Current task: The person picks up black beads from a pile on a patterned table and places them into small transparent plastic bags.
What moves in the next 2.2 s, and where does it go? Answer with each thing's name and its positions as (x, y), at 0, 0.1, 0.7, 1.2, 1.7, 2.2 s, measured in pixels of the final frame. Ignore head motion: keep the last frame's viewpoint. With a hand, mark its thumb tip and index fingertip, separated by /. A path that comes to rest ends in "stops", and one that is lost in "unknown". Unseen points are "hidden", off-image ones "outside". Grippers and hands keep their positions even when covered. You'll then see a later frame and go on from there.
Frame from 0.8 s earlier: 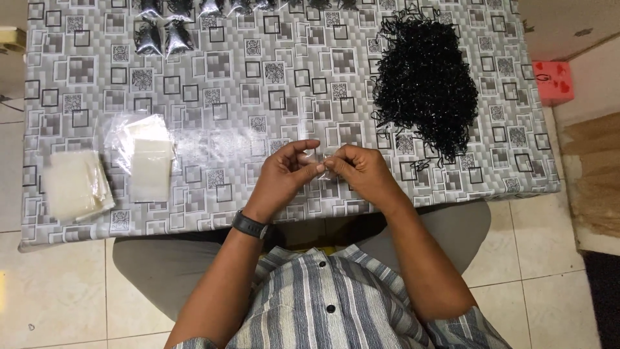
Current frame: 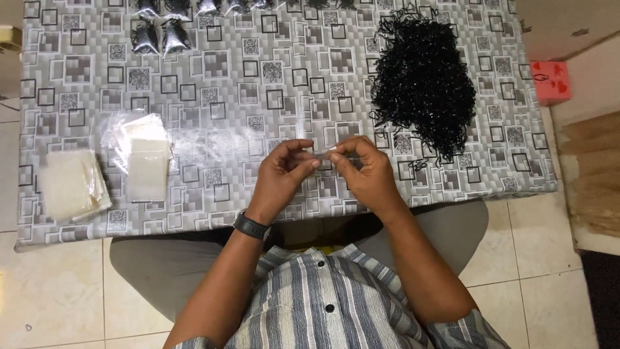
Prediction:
small transparent plastic bag: (323, 159) (321, 154) (337, 161) (304, 150) (307, 146) (314, 144)
pinch of small black bands: hidden hidden hidden hidden (365, 128) (315, 145)
left hand: (318, 164)/(311, 141) (316, 161)/(311, 134) (331, 175)/(336, 142) (321, 153)/(304, 119) (324, 152)/(308, 118) (325, 155)/(310, 120)
right hand: (333, 155)/(334, 154) (332, 155)/(329, 151) (339, 165)/(325, 152) (403, 121)/(412, 108) (371, 121)/(371, 111) (335, 135)/(333, 128)

